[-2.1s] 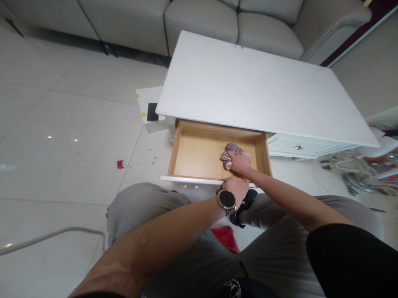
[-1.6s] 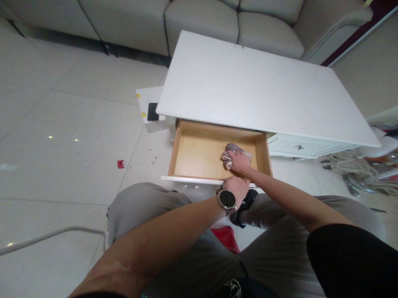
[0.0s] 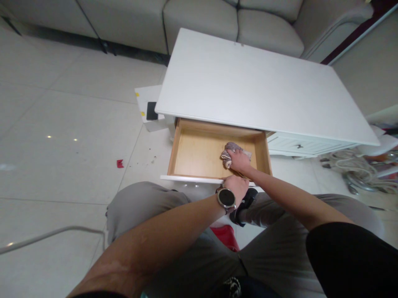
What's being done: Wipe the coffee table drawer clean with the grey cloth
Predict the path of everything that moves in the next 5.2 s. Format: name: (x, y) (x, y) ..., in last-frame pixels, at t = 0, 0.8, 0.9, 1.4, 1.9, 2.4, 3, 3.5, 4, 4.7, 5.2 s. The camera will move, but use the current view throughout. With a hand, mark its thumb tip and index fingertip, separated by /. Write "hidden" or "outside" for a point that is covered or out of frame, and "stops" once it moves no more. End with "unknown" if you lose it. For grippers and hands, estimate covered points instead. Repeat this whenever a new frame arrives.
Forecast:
grey cloth: (233, 153) (233, 154) (233, 154) (233, 154) (233, 154) (233, 153) (233, 153) (233, 153) (233, 154) (213, 144) (187, 147)
right hand: (229, 161)/(228, 152) (229, 161)/(228, 152) (229, 161)/(228, 152) (230, 161)/(228, 151) (230, 161)/(228, 152) (230, 161)/(228, 152) (230, 162)/(228, 152) (230, 162)/(228, 151) (231, 162)/(228, 152) (212, 151)/(206, 142) (185, 151)/(186, 150)

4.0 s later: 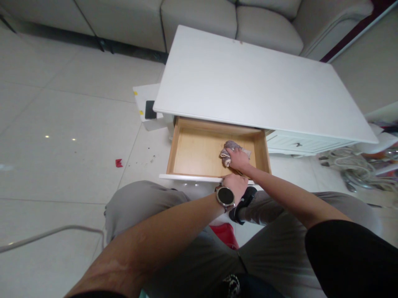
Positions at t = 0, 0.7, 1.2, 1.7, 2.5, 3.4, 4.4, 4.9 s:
grey cloth: (233, 152) (212, 143) (186, 146) (189, 152) (245, 150) (189, 138) (248, 161) (229, 166)
right hand: (230, 160)/(227, 150) (211, 149)/(205, 141) (184, 150)/(185, 149) (189, 155)/(187, 153) (241, 152)/(244, 148) (189, 142)/(182, 136) (246, 165)/(246, 161) (227, 167)/(224, 163)

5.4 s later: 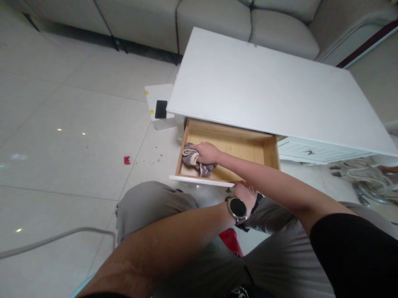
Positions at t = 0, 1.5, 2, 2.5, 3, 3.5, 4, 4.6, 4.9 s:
grey cloth: (197, 160) (190, 171) (233, 175) (243, 168) (249, 163) (215, 147) (216, 142) (250, 151) (250, 154)
right hand: (195, 157)/(190, 151) (195, 171)/(194, 175) (234, 179)/(235, 182) unknown

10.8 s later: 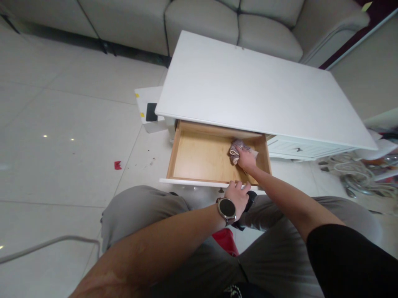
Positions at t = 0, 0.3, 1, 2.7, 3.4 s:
grey cloth: (241, 152) (250, 147) (259, 147) hidden (262, 154)
right hand: (237, 157)/(236, 146) (249, 147)/(248, 142) (255, 146)/(253, 146) unknown

